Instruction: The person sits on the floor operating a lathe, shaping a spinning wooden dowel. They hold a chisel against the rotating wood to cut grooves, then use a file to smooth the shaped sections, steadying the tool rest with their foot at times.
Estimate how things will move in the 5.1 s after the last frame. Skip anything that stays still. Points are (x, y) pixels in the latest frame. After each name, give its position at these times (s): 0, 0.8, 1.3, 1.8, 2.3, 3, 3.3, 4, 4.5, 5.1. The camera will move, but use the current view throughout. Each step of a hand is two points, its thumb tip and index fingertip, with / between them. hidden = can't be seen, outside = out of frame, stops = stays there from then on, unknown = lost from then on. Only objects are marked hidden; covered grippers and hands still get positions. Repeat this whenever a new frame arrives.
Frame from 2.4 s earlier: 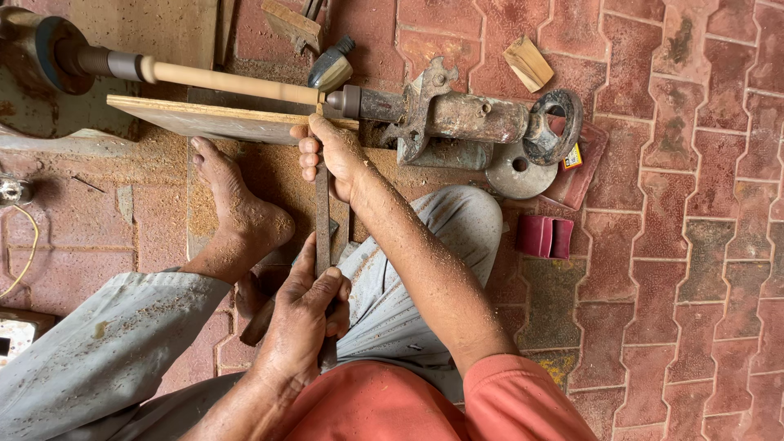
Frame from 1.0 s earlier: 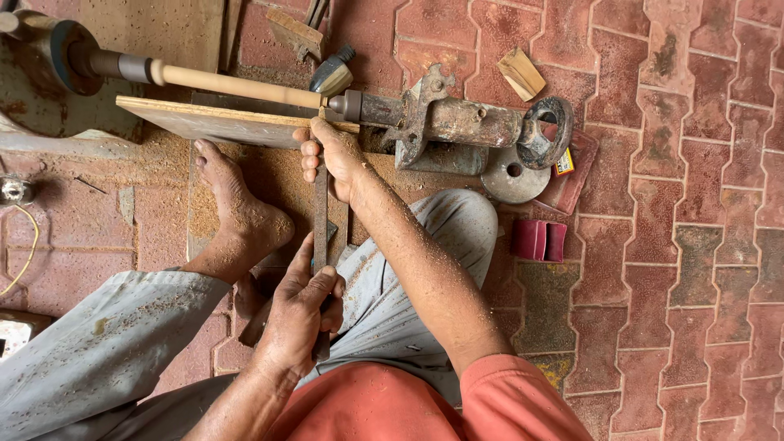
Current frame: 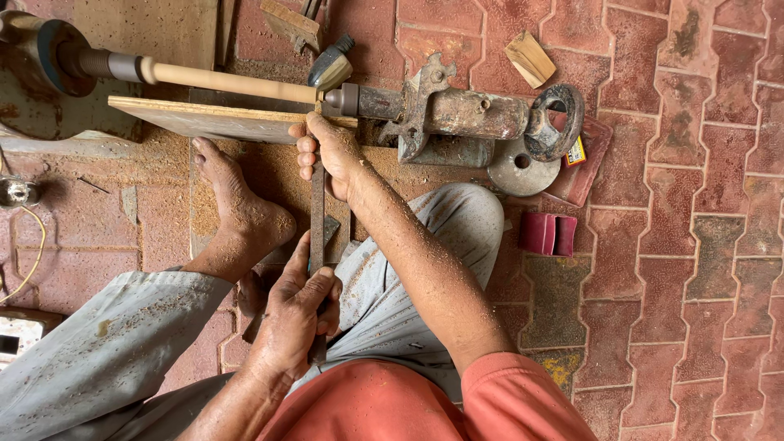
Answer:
long flat metal turning tool: (317, 229) (273, 227) (290, 232) (307, 227) (285, 226) (298, 221) (326, 204) (310, 186) (313, 182) (342, 184)
left hand: (327, 274)/(311, 234) (264, 270)/(267, 227) (286, 281)/(284, 237) (311, 273)/(298, 235) (285, 272)/(282, 227) (293, 266)/(304, 237) (333, 250)/(338, 224) (312, 222)/(325, 208) (313, 219)/(325, 214) (362, 220)/(363, 202)
right hand: (311, 112)/(294, 134) (302, 109)/(281, 128) (304, 114)/(284, 134) (304, 110)/(287, 132) (304, 108)/(285, 129) (310, 106)/(289, 127) (328, 87)/(305, 108) (336, 71)/(310, 90) (338, 67)/(313, 87) (345, 64)/(320, 87)

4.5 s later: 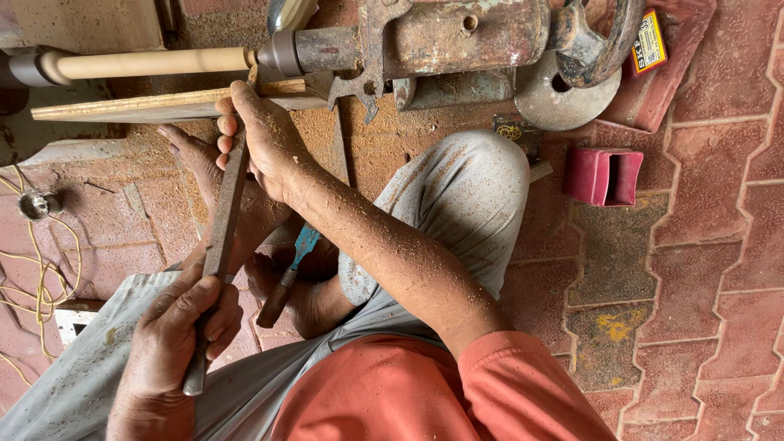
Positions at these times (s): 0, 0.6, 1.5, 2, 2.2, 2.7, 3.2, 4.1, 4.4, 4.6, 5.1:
long flat metal turning tool: (224, 224) (254, 221) (282, 221) (244, 224) (229, 229) (232, 248) (200, 253) (185, 254) stops
left hand: (210, 276)/(239, 255) (255, 272)/(273, 239) (290, 268)/(305, 234) (245, 275)/(269, 259) (222, 279)/(246, 277) (214, 308)/(245, 270) (165, 328)/(201, 276) (128, 333)/(173, 285) (120, 330)/(167, 284) (117, 328)/(167, 280) (123, 327)/(171, 292)
right hand: (237, 85)/(219, 113) (245, 80)/(228, 110) (255, 78)/(239, 110) (243, 79)/(227, 110) (240, 84)/(222, 113) (220, 95)/(207, 118) (196, 67)/(183, 93) (202, 50)/(184, 80) stops

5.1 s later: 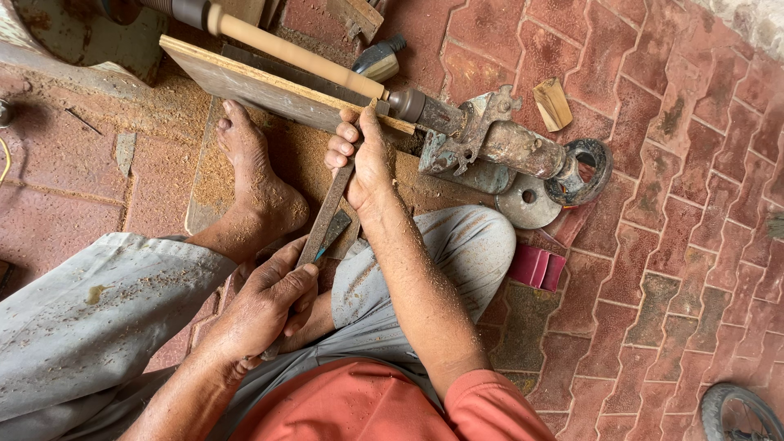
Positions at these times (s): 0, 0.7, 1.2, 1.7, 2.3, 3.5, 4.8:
long flat metal turning tool: (321, 228) (322, 226) (322, 227) (321, 226) (316, 225) (334, 236) (337, 238)
left hand: (316, 264)/(331, 252) (315, 267)/(329, 250) (315, 266)/(330, 256) (314, 267)/(329, 255) (310, 262)/(325, 242) (332, 280)/(342, 253) (339, 282)/(350, 255)

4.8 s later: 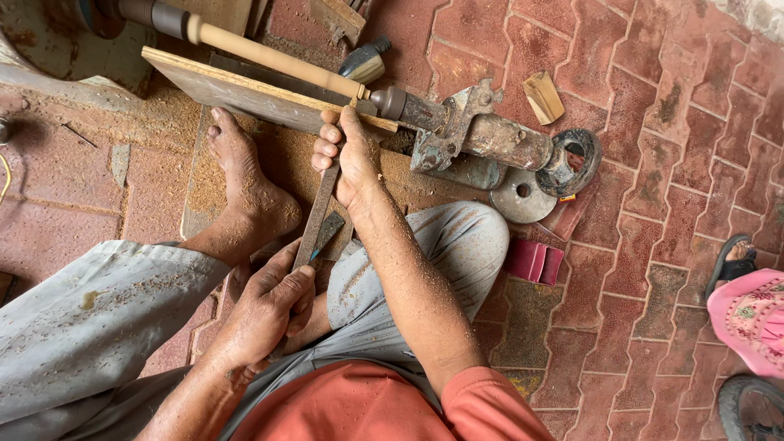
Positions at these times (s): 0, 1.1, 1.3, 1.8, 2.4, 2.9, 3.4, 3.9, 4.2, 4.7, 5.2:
long flat metal turning tool: (314, 228) (295, 223) (294, 220) (291, 216) (299, 230) (312, 236) (319, 228) (315, 225) (311, 227) (306, 224) (304, 228)
left hand: (310, 268)/(325, 243) (288, 263)/(301, 246) (284, 258)/(298, 242) (282, 253)/(294, 239) (295, 265)/(309, 242) (313, 277)/(323, 247) (319, 271)/(329, 242) (315, 265)/(326, 240) (309, 268)/(319, 240) (304, 264)/(319, 239) (302, 270)/(316, 245)

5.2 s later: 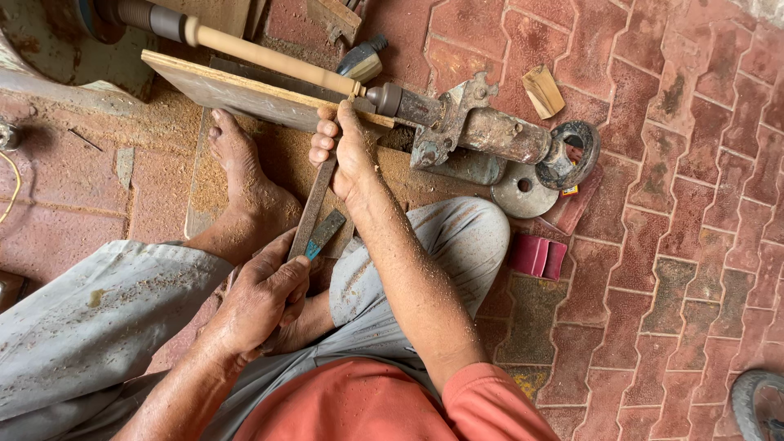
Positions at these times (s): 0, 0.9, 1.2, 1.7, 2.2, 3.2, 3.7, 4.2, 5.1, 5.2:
long flat metal turning tool: (306, 223) (316, 223) (311, 216) (307, 218) (296, 219) (282, 211) (279, 240) (277, 234) (299, 227) (299, 227)
left hand: (304, 261)/(318, 238) (316, 262)/(327, 235) (311, 256)/(323, 232) (309, 256)/(321, 231) (293, 259)/(307, 236) (287, 248)/(303, 229) (285, 263)/(302, 240) (286, 259)/(303, 240) (303, 260)/(316, 237) (304, 259)/(318, 235)

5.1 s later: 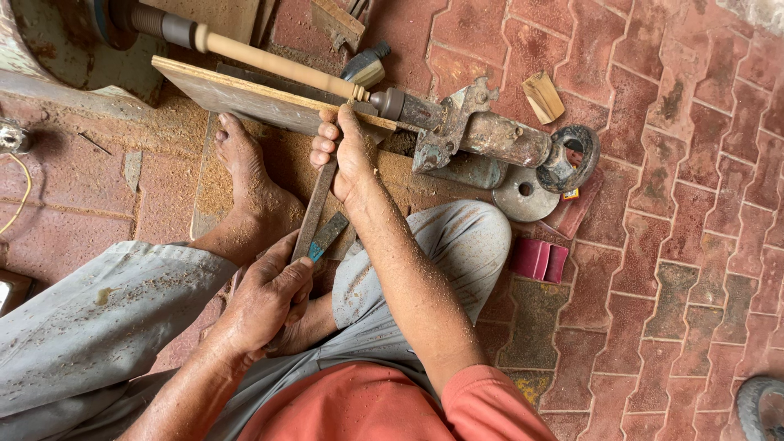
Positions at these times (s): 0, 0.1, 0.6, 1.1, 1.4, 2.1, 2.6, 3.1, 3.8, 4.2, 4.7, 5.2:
long flat metal turning tool: (309, 225) (309, 225) (340, 289) (354, 249) (361, 249) (362, 315) (362, 315) hidden hidden hidden hidden hidden
blue chisel with wooden handle: (316, 250) (316, 250) (316, 250) (311, 272) (305, 299) (284, 286) (306, 279) (316, 194) (330, 164) (331, 160) (328, 160) (335, 151)
plywood tool rest board: (266, 99) (266, 99) (266, 99) (266, 99) (266, 99) (280, 111) (297, 135) (287, 105) stops
left hand: (310, 260)/(323, 238) (311, 258)/(325, 236) (302, 303)/(288, 271) (292, 311)/(282, 290) (290, 349)/(277, 338) (281, 353)/(270, 333) (319, 378)/(296, 348) (318, 240)/(301, 204) (326, 187)/(330, 158) (329, 173)/(337, 150) (326, 172)/(332, 146) (328, 155)/(339, 128)
right hand: (347, 106)/(326, 117) (347, 102)/(326, 113) (394, 186)/(375, 196) (415, 169)/(396, 177) (414, 153)/(394, 161) (356, 156)/(366, 152) (370, 198)/(374, 208) (352, 141)/(334, 145) (351, 92)/(326, 102) (351, 88)/(325, 97) (350, 86)/(323, 96) (353, 76)/(323, 84)

